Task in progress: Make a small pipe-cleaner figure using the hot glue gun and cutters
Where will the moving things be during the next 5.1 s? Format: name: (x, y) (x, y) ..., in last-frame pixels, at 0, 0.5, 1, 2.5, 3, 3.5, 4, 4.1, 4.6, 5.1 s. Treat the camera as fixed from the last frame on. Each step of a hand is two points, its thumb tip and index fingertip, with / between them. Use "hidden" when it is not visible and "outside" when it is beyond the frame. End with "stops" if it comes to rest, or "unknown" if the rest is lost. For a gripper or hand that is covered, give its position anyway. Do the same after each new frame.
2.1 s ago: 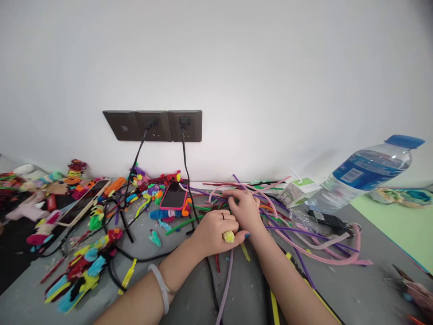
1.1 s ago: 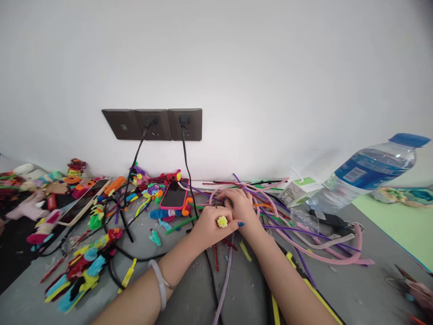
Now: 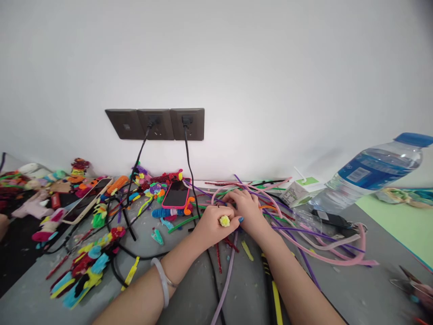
yellow pipe-cleaner roll: (225, 221) (224, 221) (216, 209) (211, 204) (205, 201) (206, 204) (163, 194) (175, 184) (186, 181) (175, 175)
pink pipe cleaner: (265, 196) (265, 196) (265, 196) (259, 193) (258, 193) (249, 193) (247, 116) (313, 104) (245, 176) (240, 181)
left hand: (238, 218)/(226, 227) (237, 218)/(224, 226) (226, 203)/(227, 210) (223, 198)/(224, 193) (215, 193)/(214, 197) (216, 193)/(218, 197) (185, 172)/(184, 179) (194, 168)/(192, 177) (202, 172)/(196, 179) (194, 166)/(190, 171)
right hand: (230, 202)/(224, 204) (236, 205)/(223, 203) (235, 202)/(227, 201) (226, 194)/(223, 195) (228, 197)/(222, 197) (240, 192)/(232, 187) (238, 192)/(234, 185) (239, 188)/(236, 181) (251, 181)/(250, 173) (287, 172)/(274, 192)

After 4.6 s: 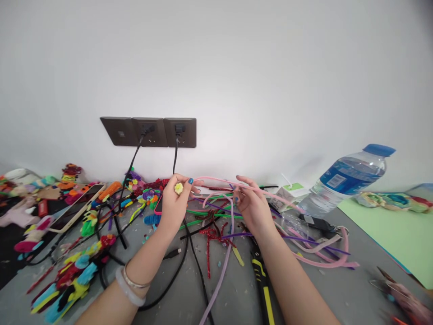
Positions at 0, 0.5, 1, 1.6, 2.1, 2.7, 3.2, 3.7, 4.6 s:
yellow pipe-cleaner roll: (178, 188) (168, 182) (189, 192) (191, 194) (195, 197) (199, 200) (200, 201) (203, 205) (211, 211)
pink pipe cleaner: (233, 182) (228, 188) (226, 237) (210, 233) (205, 239) (207, 248) (211, 254) (215, 264) (207, 198)
left hand: (194, 179)/(189, 185) (186, 173)/(183, 177) (210, 188)/(207, 190) (212, 192)/(208, 190) (214, 195)/(207, 195) (219, 199)/(211, 197) (220, 200)/(209, 203) (221, 200)/(215, 203) (221, 214)/(222, 207)
right hand: (241, 188)/(240, 179) (273, 179)/(263, 198) (228, 190)/(225, 204) (217, 198)/(216, 205) (209, 207)/(213, 209) (208, 209)/(217, 209) (215, 203)/(214, 201) (215, 203)/(219, 206) (235, 186)/(235, 191)

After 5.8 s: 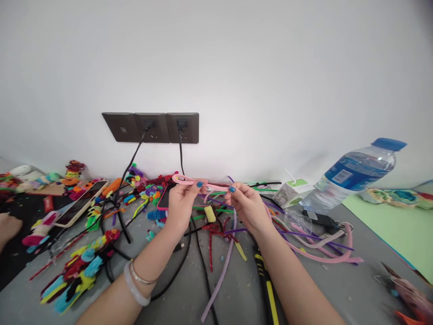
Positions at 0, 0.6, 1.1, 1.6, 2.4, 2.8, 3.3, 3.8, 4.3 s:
pink pipe cleaner: (202, 185) (203, 183) (200, 183) (187, 197) (213, 203) (217, 211) (221, 216) (222, 220) (228, 228)
black and yellow cutters: (264, 274) (264, 274) (264, 274) (264, 274) (264, 274) (282, 274) outside outside outside
left hand: (199, 180)/(202, 181) (169, 161)/(169, 162) (219, 193)/(223, 178) (210, 203)/(211, 196) (211, 225)/(213, 227) (207, 231)/(210, 235) (208, 233)/(214, 239) (210, 234)/(214, 240) (214, 241)/(213, 249)
right hand: (230, 188)/(230, 193) (238, 184)/(237, 189) (232, 187)/(232, 189) (219, 201)/(218, 201) (294, 298)/(300, 270) (290, 301)/(292, 255) outside outside outside

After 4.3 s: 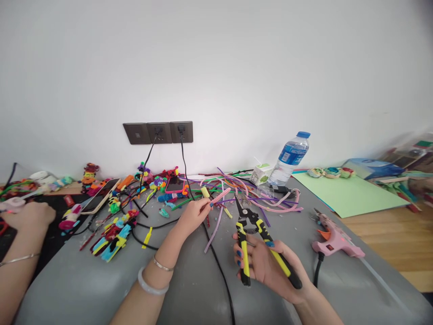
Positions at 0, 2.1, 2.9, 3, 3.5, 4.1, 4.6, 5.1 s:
pink pipe cleaner: (219, 197) (214, 187) (220, 194) (217, 190) (213, 183) (216, 184) (232, 171) (233, 170)
short pink pipe-cleaner piece: hidden hidden (223, 200) (222, 200) (216, 192) (211, 184) (205, 180) (223, 186)
black and yellow cutters: (254, 233) (315, 227) (258, 232) (256, 233) (269, 217) (258, 221) stops
left hand: (210, 206)/(210, 213) (206, 199)/(210, 203) (212, 202)/(215, 211) (211, 201)/(214, 209) (208, 198)/(207, 199) (208, 195)/(211, 197) (193, 193)/(197, 187) (217, 185)/(219, 180)
right hand: (267, 245)/(243, 240) (320, 231)/(300, 220) (271, 243)/(246, 239) (266, 242)/(244, 238) (264, 226)/(274, 210) (210, 195)/(207, 198) (228, 162)/(230, 173) (230, 161)/(231, 173)

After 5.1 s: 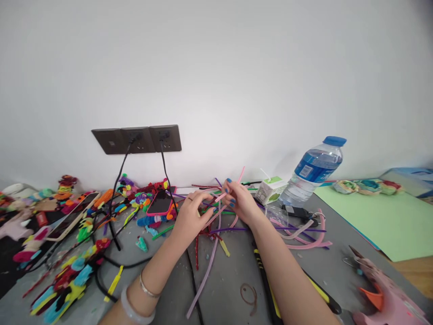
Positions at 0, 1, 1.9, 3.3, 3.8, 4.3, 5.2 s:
pink pipe cleaner: (230, 190) (222, 198) (224, 196) (219, 191) (219, 193) (219, 195) (216, 194)
short pink pipe-cleaner piece: (215, 216) (199, 211) stops
left hand: (209, 208)/(212, 202) (201, 207)/(203, 208) (200, 209)/(203, 209) (200, 209)/(203, 210) (200, 209)/(205, 211) (202, 210)/(206, 212) (196, 203)/(199, 205)
right hand: (226, 178)/(228, 193) (213, 189)/(218, 204) (212, 190)/(218, 202) (220, 187)/(221, 187) (222, 184)/(228, 191) (223, 183)/(229, 190) (221, 184)/(223, 191)

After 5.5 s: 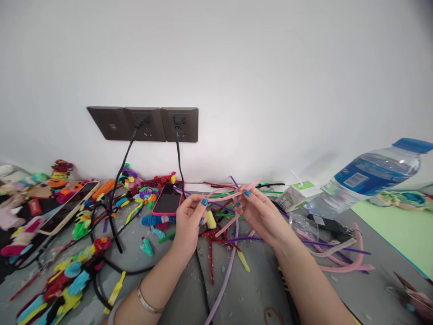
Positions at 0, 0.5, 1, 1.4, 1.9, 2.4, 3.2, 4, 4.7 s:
pink pipe cleaner: (231, 196) (227, 193) (234, 197) (240, 202) (236, 209) (236, 209) (235, 210) (241, 205) (236, 205)
left hand: (207, 199)/(204, 202) (205, 198)/(201, 200) (214, 205)/(211, 209) (220, 210)/(216, 213) (218, 208)/(213, 210) (219, 209)/(212, 211) (217, 208)/(215, 210) (224, 211)/(222, 213) (214, 203)/(211, 205)
right hand: (245, 190)/(243, 191) (261, 210)/(269, 204) (256, 195)/(257, 199) (250, 186)/(246, 195) (247, 187)/(248, 204) (244, 188)/(245, 203) (243, 189)/(243, 203) (253, 185)/(250, 200) (249, 190)/(242, 204)

